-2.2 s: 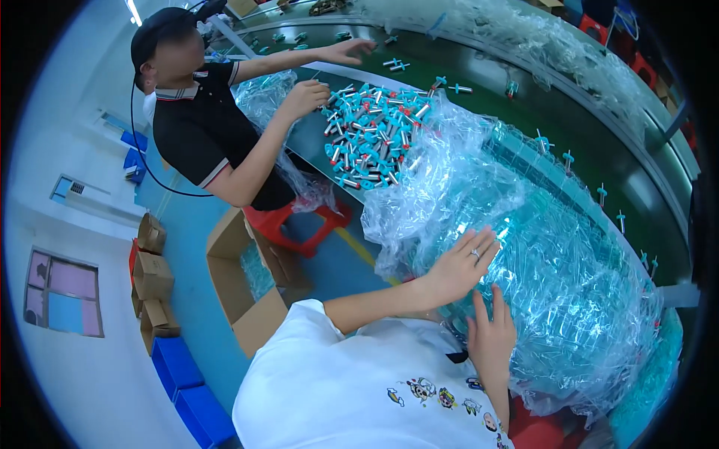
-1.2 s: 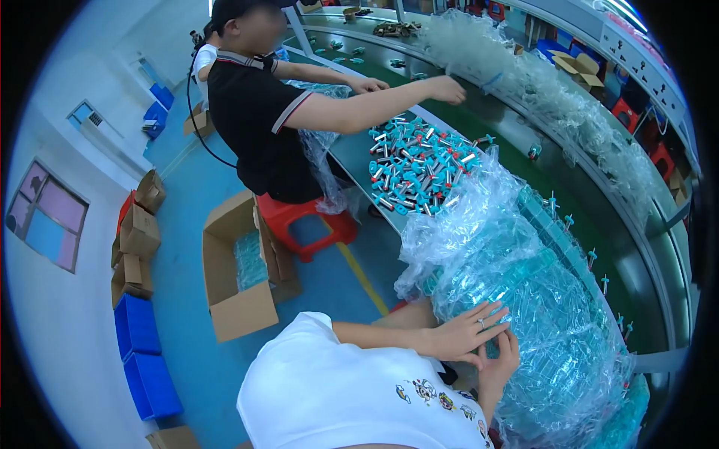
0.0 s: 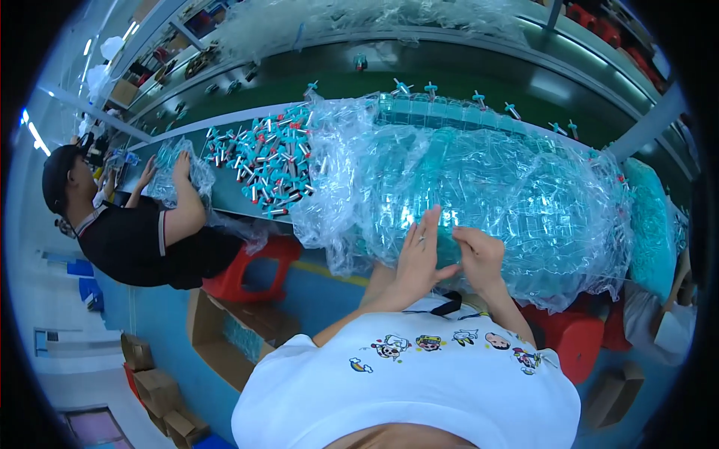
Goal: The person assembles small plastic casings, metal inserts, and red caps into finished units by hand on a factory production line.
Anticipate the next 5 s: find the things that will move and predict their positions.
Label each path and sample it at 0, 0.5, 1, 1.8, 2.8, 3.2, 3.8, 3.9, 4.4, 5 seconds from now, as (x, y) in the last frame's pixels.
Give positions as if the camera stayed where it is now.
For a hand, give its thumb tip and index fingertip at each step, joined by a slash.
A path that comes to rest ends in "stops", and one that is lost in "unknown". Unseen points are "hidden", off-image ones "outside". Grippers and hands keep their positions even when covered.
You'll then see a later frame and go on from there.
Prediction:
clear teal plastic casing: hidden (454, 242) (411, 227) (399, 235) (429, 259) (418, 271) (417, 287) (415, 287) (423, 300) (425, 311)
metal insert with teal collar and red cap: (480, 100) (480, 100) (442, 73) (408, 54) (486, 275) (448, 277) (430, 285) (427, 284) (440, 294) (436, 302)
left hand: (455, 268)/(433, 210) (453, 270)/(429, 212) (432, 236)/(419, 212) (424, 248)/(401, 219) (435, 281)/(426, 241) (414, 285)/(410, 248) (422, 308)/(417, 262) (420, 312)/(416, 266) (423, 326)/(426, 285) (426, 336)/(428, 294)
right hand: (466, 237)/(463, 231) (480, 239)/(475, 231) (432, 86)/(436, 87) (418, 58)/(420, 63) (504, 282)/(505, 263) (479, 280)/(477, 263) (463, 294)/(458, 285) (461, 292)/(455, 283) (469, 307)/(466, 297) (461, 314)/(461, 306)

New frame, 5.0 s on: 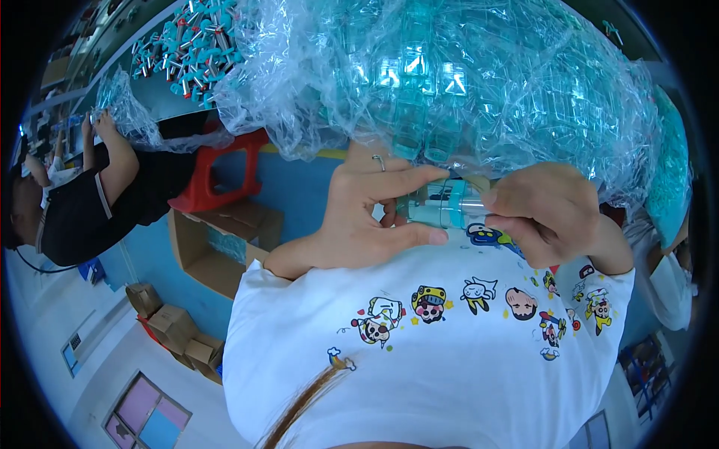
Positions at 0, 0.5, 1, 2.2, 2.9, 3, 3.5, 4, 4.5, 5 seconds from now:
clear teal plastic casing: (436, 203) (425, 201) (421, 200) (458, 163) (446, 138) (452, 132) (494, 72) outside outside hidden
metal insert with teal collar and red cap: (470, 204) (448, 201) (442, 199) (477, 172) (463, 149) (467, 144) (483, 71) (485, 1) outside hidden
left hand: (438, 241)/(438, 176) (442, 241)/(440, 176) (442, 239)/(438, 175) (437, 167)/(412, 127) (442, 162)/(412, 116) (446, 157)/(413, 111) (473, 115)/(427, 73) (490, 65)/(437, 4) (450, 107)/(457, 67) (433, 90)/(431, 47)
right hand: (493, 215)/(496, 205) (485, 210)/(485, 199) (479, 214)/(481, 199) (448, 189)/(459, 150) (447, 176)/(450, 139) (451, 174)/(451, 135) (471, 122)/(468, 71) (477, 33)/(478, 12) outside (513, 12)/outside

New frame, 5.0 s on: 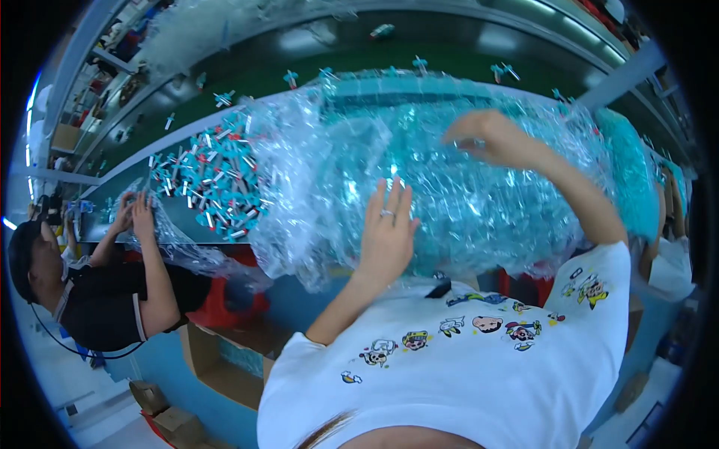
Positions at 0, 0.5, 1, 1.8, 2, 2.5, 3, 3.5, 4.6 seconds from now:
clear teal plastic casing: hidden hidden hidden (474, 271) (436, 262) (399, 244) (403, 243) (431, 273) (435, 302)
metal insert with teal collar and red cap: (497, 73) (497, 73) (497, 73) (497, 73) (497, 73) (470, 70) (458, 178) (474, 277) (453, 306)
right hand: (467, 139)/(452, 128) (428, 189)/(415, 172) (435, 276)/(433, 263) (495, 280)/(500, 272) (467, 255)/(462, 244) (466, 73)/(478, 71) (467, 175)/(459, 164) (491, 272)/(485, 259) (477, 305)/(475, 295)

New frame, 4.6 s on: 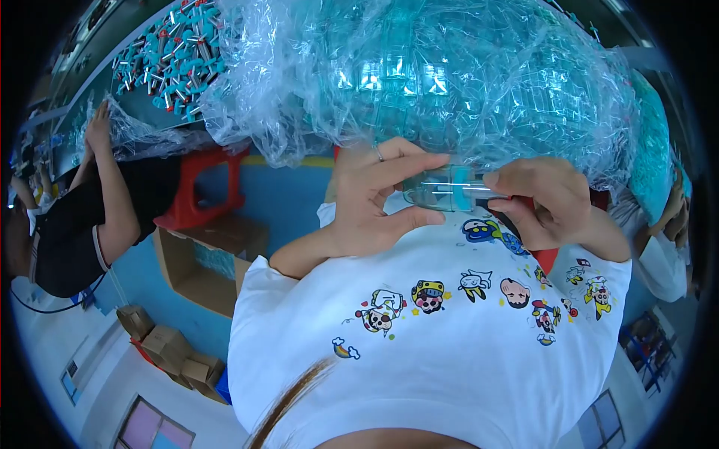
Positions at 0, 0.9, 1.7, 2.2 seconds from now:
metal insert with teal collar and red cap: (476, 189) (462, 188) (462, 191) (461, 194)
left hand: (437, 223)/(440, 158) (442, 232)/(441, 156) stops
right hand: (494, 201)/(496, 186) (486, 203)/(489, 179) (488, 200)/(497, 177) (482, 212)/(498, 185)

